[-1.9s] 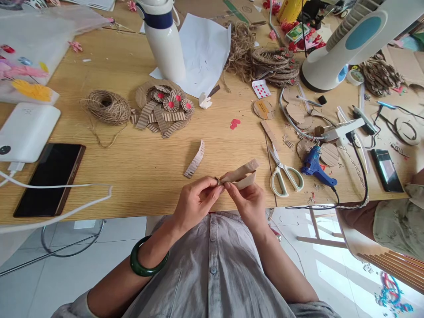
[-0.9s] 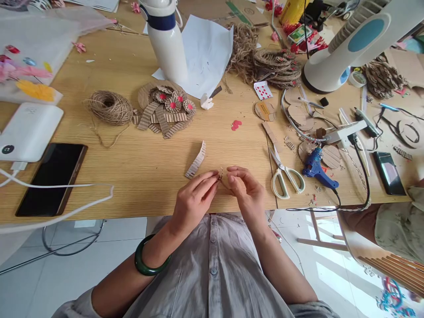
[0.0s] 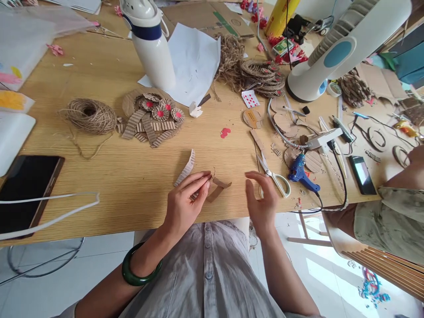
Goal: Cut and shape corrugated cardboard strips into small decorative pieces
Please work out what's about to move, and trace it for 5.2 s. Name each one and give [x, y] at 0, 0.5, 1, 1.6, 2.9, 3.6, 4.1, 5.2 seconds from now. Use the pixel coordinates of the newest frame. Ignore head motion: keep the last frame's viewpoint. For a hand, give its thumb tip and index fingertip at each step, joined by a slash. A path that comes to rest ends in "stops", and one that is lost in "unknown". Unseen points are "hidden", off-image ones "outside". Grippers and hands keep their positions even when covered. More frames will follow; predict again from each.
corrugated cardboard strip: [216, 186] [215, 178] [208, 187] [208, 186] [210, 187] [207, 187] [209, 188] [215, 191]
white-handled scissors: [270, 175] [269, 179] [269, 184] [237, 221] [233, 222] [227, 220] [257, 184] [266, 185]
left hand: [209, 185]/[215, 177] [208, 179]/[209, 188] [198, 180]/[201, 182] [202, 181]/[207, 187] [206, 186]/[207, 198] [203, 188]/[202, 200] [206, 189]/[208, 198] [214, 200]/[217, 207]
right hand: [250, 183]/[247, 178] [269, 191]/[269, 179] [278, 195]/[278, 175] [257, 239]/[220, 211] [249, 238]/[217, 213] [224, 222]/[211, 208] [252, 191]/[254, 174] [219, 194]/[219, 200]

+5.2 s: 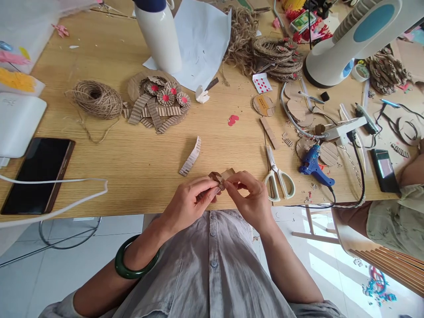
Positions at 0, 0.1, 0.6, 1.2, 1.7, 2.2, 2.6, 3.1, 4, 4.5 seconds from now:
corrugated cardboard strip: [221, 178] [220, 178] [221, 176] [220, 174] [217, 172] [218, 171] [219, 171] [216, 188] [205, 199] [203, 194]
left hand: [219, 188]/[221, 195] [219, 188]/[220, 196] [218, 186]/[222, 193] [217, 185]/[226, 183] [214, 184]/[223, 182] [214, 185]/[222, 181] [216, 183]/[222, 184] [214, 186]/[216, 191] [202, 186]/[204, 184] [200, 185]/[204, 184]
right hand: [225, 182]/[224, 188] [225, 182]/[223, 188] [223, 185]/[224, 186] [224, 182]/[222, 187] [225, 182]/[223, 179] [223, 183]/[221, 183] [222, 182]/[223, 183] [217, 186]/[220, 185] [202, 191]/[200, 189] [205, 186]/[204, 189]

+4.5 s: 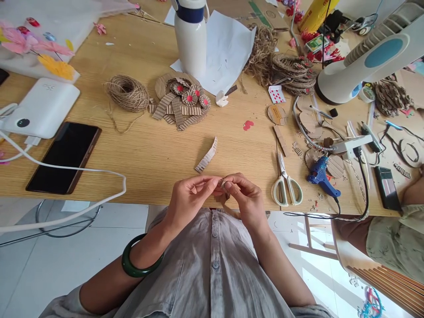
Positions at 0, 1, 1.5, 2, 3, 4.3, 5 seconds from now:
corrugated cardboard strip: [223, 191] [227, 191] [246, 182] [236, 183] [230, 182] [227, 186] [229, 179]
left hand: [221, 182]/[222, 182] [219, 185]/[219, 187] [219, 175]/[218, 178] [234, 185]/[236, 181] [230, 192]/[233, 193] [217, 185]/[222, 184] [221, 188]/[226, 186]
right hand: [225, 183]/[223, 186] [230, 183]/[226, 187] [250, 174]/[245, 171] [240, 177]/[236, 170] [235, 190]/[227, 190] [233, 184]/[236, 188] [228, 182]/[226, 184]

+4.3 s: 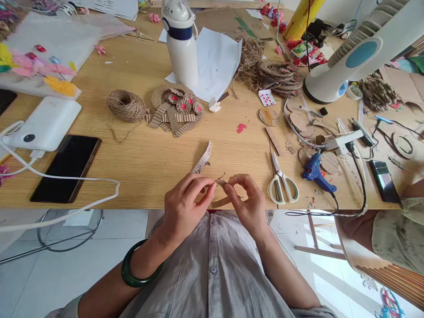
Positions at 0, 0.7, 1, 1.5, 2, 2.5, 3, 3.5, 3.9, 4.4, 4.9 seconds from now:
corrugated cardboard strip: [221, 185] [222, 180] [219, 177] [213, 178] [218, 167] [212, 177] [211, 175] [208, 177] [209, 176] stops
white-handled scissors: [280, 179] [280, 179] [280, 179] [280, 179] [280, 179] [281, 177] [290, 209] [250, 207] [241, 209] [239, 207] [238, 207]
left hand: [211, 185]/[216, 184] [215, 188]/[220, 186] [216, 184]/[215, 184] [214, 179]/[211, 180] [216, 174]/[216, 172] [209, 169]/[210, 172] [200, 171]/[209, 170] [200, 171]/[206, 173] [206, 171]/[203, 177] [208, 171]/[203, 178] [209, 173]/[205, 182]
right hand: [226, 184]/[230, 187] [221, 182]/[221, 184] [222, 183]/[222, 188] [234, 177]/[233, 185] [323, 228]/[328, 232] [278, 185]/[279, 174] [298, 210]/[269, 189] [268, 225]/[232, 190] [261, 227]/[222, 201] [259, 225]/[222, 201] [259, 224]/[222, 202]

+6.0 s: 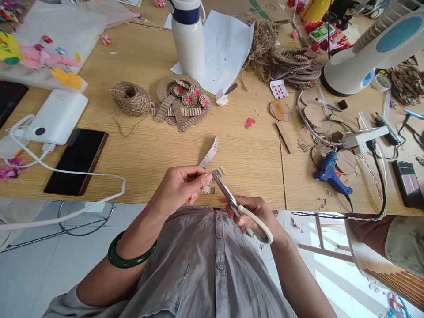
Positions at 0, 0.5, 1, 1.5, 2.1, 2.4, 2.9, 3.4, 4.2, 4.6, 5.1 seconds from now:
corrugated cardboard strip: [215, 177] [216, 181] [221, 180] [226, 175] [234, 175] [239, 174] [234, 175] [236, 172] [244, 178] [243, 180] [240, 176]
white-handled scissors: [238, 209] [240, 209] [252, 202] [292, 176] [299, 179] stops
left hand: [214, 176]/[213, 182] [215, 177]/[215, 182] [219, 176]/[219, 184] [222, 174]/[223, 182] [220, 177]/[223, 171] [233, 185]/[232, 178] [225, 177]/[226, 182] [225, 173]/[226, 178] [242, 179]/[242, 175] [242, 181]/[241, 186] [236, 174]/[236, 180]
right hand: [236, 222]/[220, 202] [238, 219]/[220, 206] [241, 202]/[234, 191] [292, 181]/[291, 171] [240, 174]/[241, 183] [233, 178]/[229, 186] [234, 176]/[232, 187] [248, 170]/[246, 180] [248, 174]/[243, 183] [251, 175]/[246, 186] [264, 173]/[257, 171]

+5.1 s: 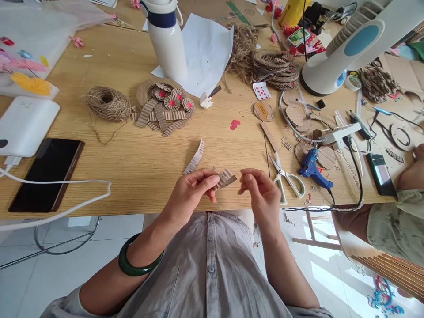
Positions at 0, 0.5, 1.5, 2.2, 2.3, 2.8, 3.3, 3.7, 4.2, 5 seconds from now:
corrugated cardboard strip: [225, 178] [210, 169] [199, 143] [201, 142] [199, 142] [198, 142] [195, 143] [193, 143] [194, 143] [196, 146]
white-handled scissors: [283, 176] [278, 174] [271, 166] [272, 165] [277, 171] [205, 177] [191, 176] [191, 175] [192, 178] [196, 175]
left hand: [220, 177]/[221, 182] [204, 164]/[202, 169] [197, 130]/[192, 137] [198, 132]/[195, 142] [197, 132]/[194, 141] [197, 131]/[193, 139] [198, 131]/[194, 140] [197, 130]/[193, 139] [196, 131]/[194, 139] [198, 135]/[197, 142]
right hand: [247, 173]/[241, 171] [282, 186]/[282, 173] [273, 175]/[275, 165] [273, 175]/[276, 161] [275, 171]/[279, 158] [207, 183]/[200, 168] [191, 182]/[191, 171] [191, 181]/[191, 170] [192, 183]/[192, 171] [195, 179]/[195, 169]

